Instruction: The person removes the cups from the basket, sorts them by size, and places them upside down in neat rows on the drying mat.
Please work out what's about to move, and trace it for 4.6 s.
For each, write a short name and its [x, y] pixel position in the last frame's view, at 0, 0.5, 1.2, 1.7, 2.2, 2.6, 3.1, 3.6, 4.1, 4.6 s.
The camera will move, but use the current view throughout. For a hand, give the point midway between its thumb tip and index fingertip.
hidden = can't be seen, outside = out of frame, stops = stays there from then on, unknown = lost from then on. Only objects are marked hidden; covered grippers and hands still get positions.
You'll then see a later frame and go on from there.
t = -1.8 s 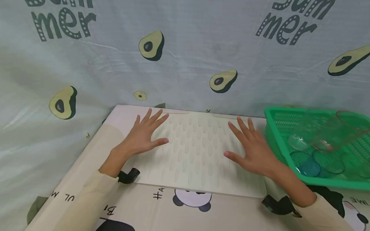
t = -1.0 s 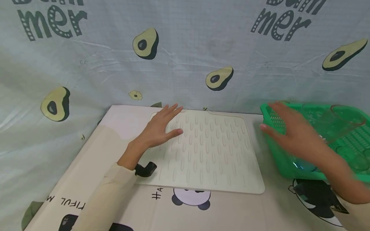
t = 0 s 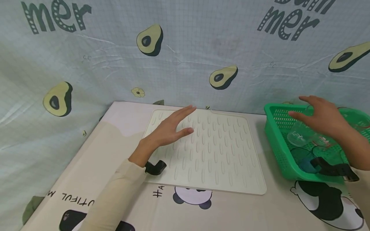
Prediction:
tall clear glass: [305, 130] [305, 130] [309, 131] [308, 119] [312, 115] [296, 117] [275, 117] [261, 116] [252, 115] [245, 117]
left hand: [192, 119] [195, 122] [196, 125] [197, 121] [203, 119] [210, 120] [218, 120] stops
right hand: [292, 105] [295, 110] [306, 117] [317, 105] [331, 96] [315, 98] [292, 102] [277, 103] [266, 104] [259, 108]

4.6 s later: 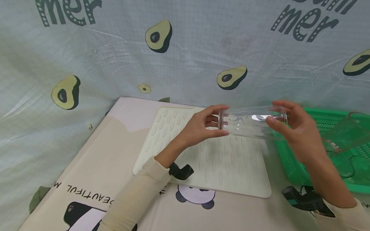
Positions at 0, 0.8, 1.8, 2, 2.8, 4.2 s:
tall clear glass: [253, 121] [239, 124] [232, 125] [233, 121] [223, 116] [196, 102]
left hand: [225, 121] [218, 113] [222, 116] [213, 114] [172, 115] [145, 146]
right hand: [268, 112] [250, 124] [233, 130] [235, 126] [225, 117] [198, 101]

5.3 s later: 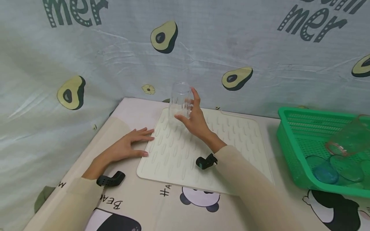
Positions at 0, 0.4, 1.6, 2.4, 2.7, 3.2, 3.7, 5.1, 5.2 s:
tall clear glass: [180, 104] [176, 105] [171, 106] stops
right hand: [181, 102] [176, 103] [171, 104] [179, 105] [187, 100] [203, 98] [236, 94] [319, 78] [325, 78]

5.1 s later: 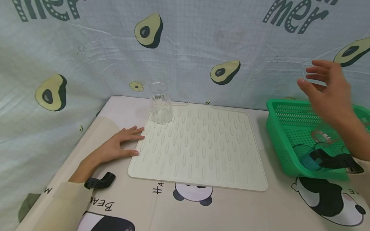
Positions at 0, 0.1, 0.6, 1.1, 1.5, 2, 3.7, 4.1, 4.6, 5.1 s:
tall pink-tinted glass: [331, 130] [331, 130] [331, 130] [331, 130] [331, 130] [330, 123] [321, 100] [310, 91] [295, 89] [275, 95]
right hand: [303, 70] [308, 70] [328, 80] [339, 89] [340, 94] [337, 100] [340, 77] [334, 71] [320, 74] [298, 83]

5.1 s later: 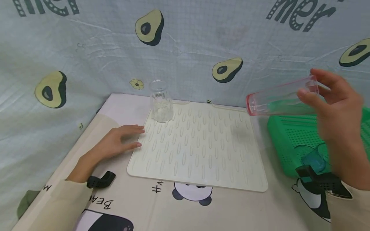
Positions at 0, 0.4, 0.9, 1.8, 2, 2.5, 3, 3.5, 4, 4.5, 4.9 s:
tall pink-tinted glass: [283, 98] [264, 101] [252, 101] [226, 109] [223, 110] [222, 113] [218, 117] [216, 121] [215, 123] [212, 125] [212, 126]
left hand: [141, 139] [154, 131] [171, 121] [196, 115] [198, 116] [197, 120] [191, 118] [191, 113] [194, 111] [196, 113] [197, 114]
right hand: [302, 82] [281, 84] [270, 85] [242, 91] [239, 93] [238, 99] [232, 109] [226, 126] [220, 131] [214, 134] [214, 134]

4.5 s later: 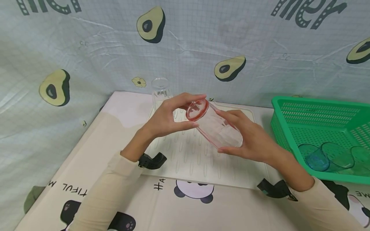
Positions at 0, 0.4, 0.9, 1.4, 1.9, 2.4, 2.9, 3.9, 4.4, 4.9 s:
tall pink-tinted glass: [214, 124] [215, 125] [218, 118] [235, 97] [246, 84] [239, 86] [239, 92] [231, 102] [230, 102] [227, 103]
left hand: [198, 112] [199, 113] [193, 108] [170, 125] [148, 132] [144, 136] stops
right hand: [217, 133] [216, 133] [221, 123] [239, 106] [244, 93] [238, 93] [236, 98] [229, 106] [228, 105] [225, 107]

